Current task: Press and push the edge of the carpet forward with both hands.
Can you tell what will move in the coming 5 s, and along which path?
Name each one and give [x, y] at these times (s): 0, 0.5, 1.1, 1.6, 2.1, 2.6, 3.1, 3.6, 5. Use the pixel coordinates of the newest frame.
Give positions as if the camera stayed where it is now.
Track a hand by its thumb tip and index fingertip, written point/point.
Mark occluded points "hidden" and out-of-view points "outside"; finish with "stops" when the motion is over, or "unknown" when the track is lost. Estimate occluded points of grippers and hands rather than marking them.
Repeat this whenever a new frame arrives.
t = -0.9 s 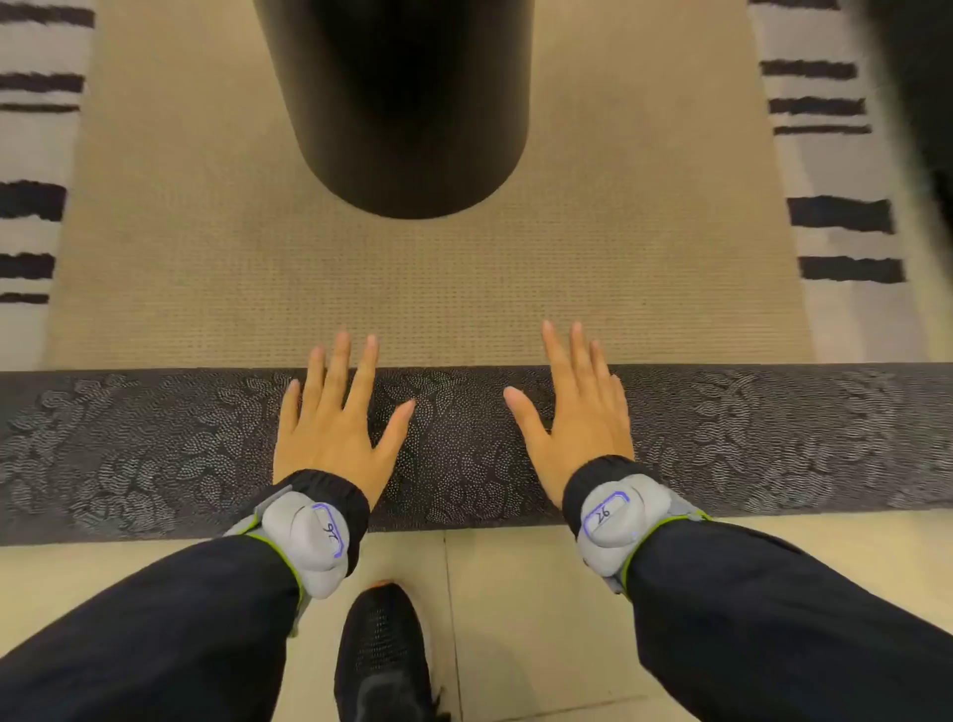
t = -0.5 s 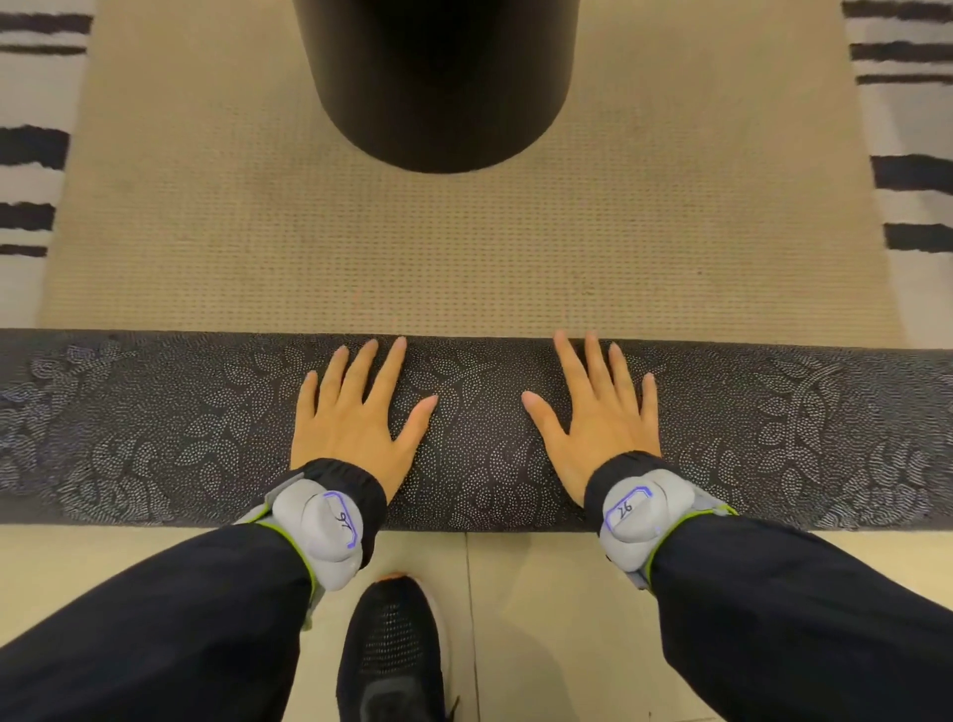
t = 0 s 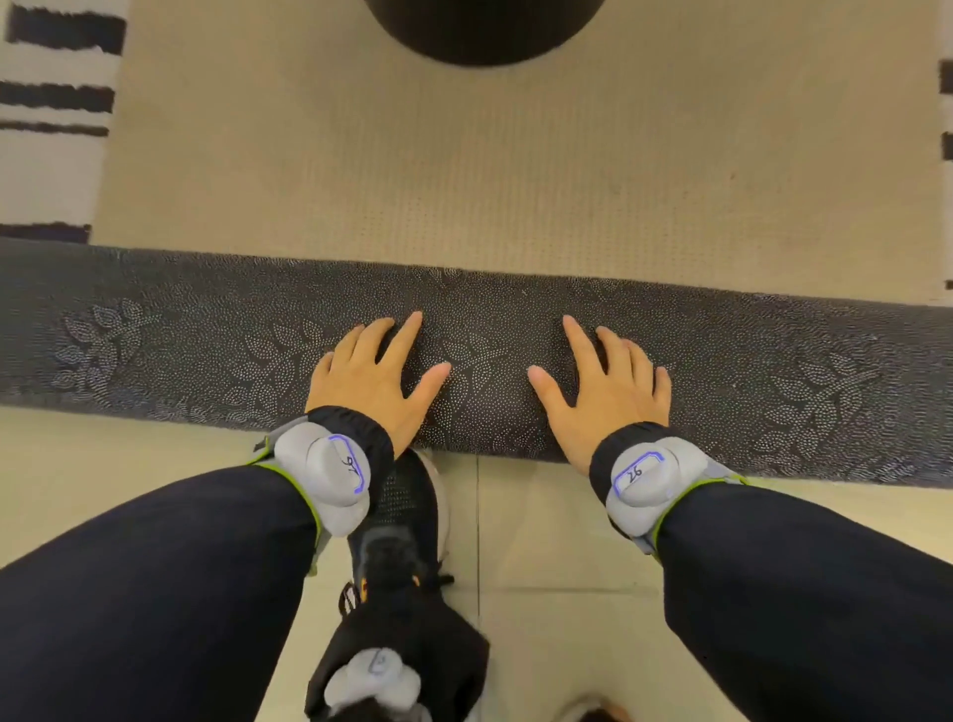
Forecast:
beige carpet with black-and-white striped border: [491, 238] [498, 248] [498, 254] [493, 270] [484, 313] [491, 332] [491, 363] [492, 407] [472, 478]
left hand: [442, 374]/[413, 320] [434, 468]/[396, 403] [402, 596]/[375, 581] [379, 714]/[356, 647] outside/[326, 716] outside outside outside outside
right hand: [538, 379]/[569, 326] [544, 468]/[587, 408] [522, 604]/[568, 566] [503, 707]/[556, 645] outside outside outside outside outside

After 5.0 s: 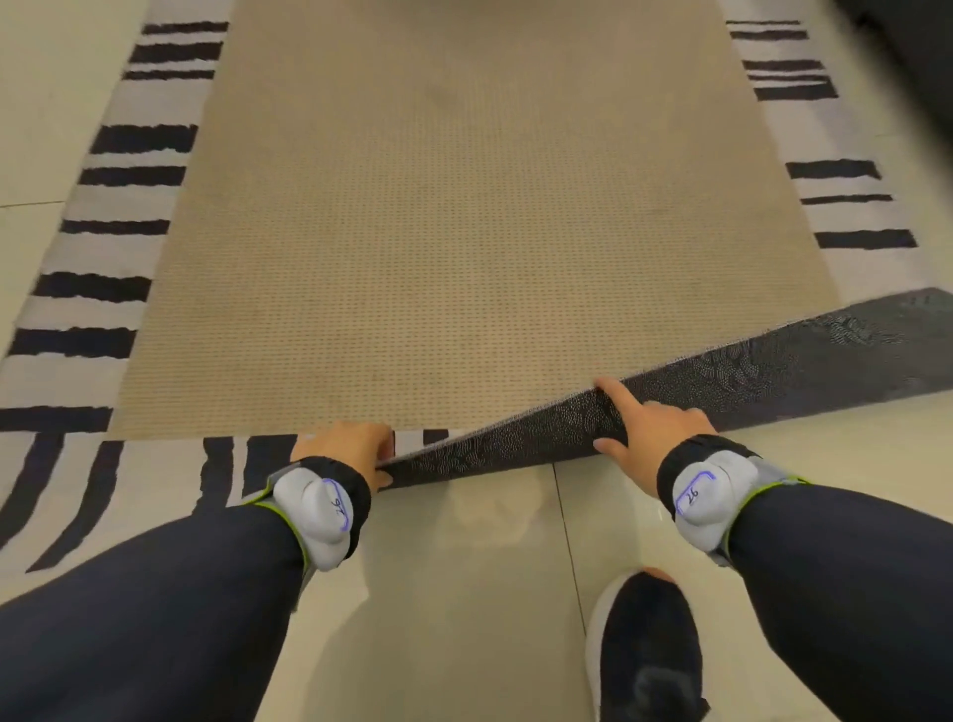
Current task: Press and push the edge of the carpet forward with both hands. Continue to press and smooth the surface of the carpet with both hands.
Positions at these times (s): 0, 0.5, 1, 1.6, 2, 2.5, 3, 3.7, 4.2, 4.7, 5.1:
beige carpet with black-and-white striped border: [476, 246] [485, 316] [478, 324] [470, 288] stops
left hand: [386, 472]/[383, 453] [390, 557]/[401, 549] [470, 487]/[457, 458] [467, 557]/[443, 448] [393, 546]/[349, 446] [281, 546]/[221, 460] [278, 557]/[225, 464] [445, 506]/[426, 408] [553, 524]/[528, 424] [639, 533]/[618, 427] [707, 547]/[694, 438]
right hand: [593, 432]/[597, 379] [620, 549]/[610, 536] [537, 496]/[552, 455] [476, 558]/[478, 440] [407, 552]/[407, 449] [335, 569]/[341, 456] [345, 578]/[342, 461] [490, 500]/[512, 414] [559, 490]/[593, 426] [647, 488]/[685, 438] [716, 497]/[758, 454]

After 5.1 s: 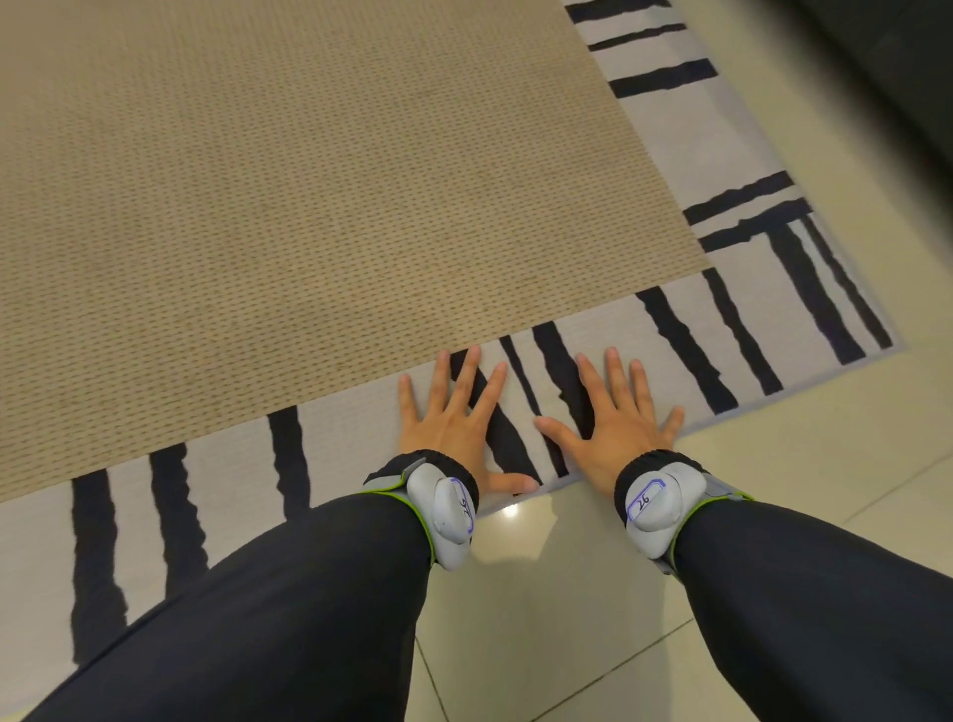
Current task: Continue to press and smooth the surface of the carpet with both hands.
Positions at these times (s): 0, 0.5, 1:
left hand: [539, 480]/[501, 357] [578, 467]/[545, 344] [533, 480]/[510, 356]
right hand: [540, 419]/[582, 353] [576, 414]/[627, 347] [578, 416]/[631, 347]

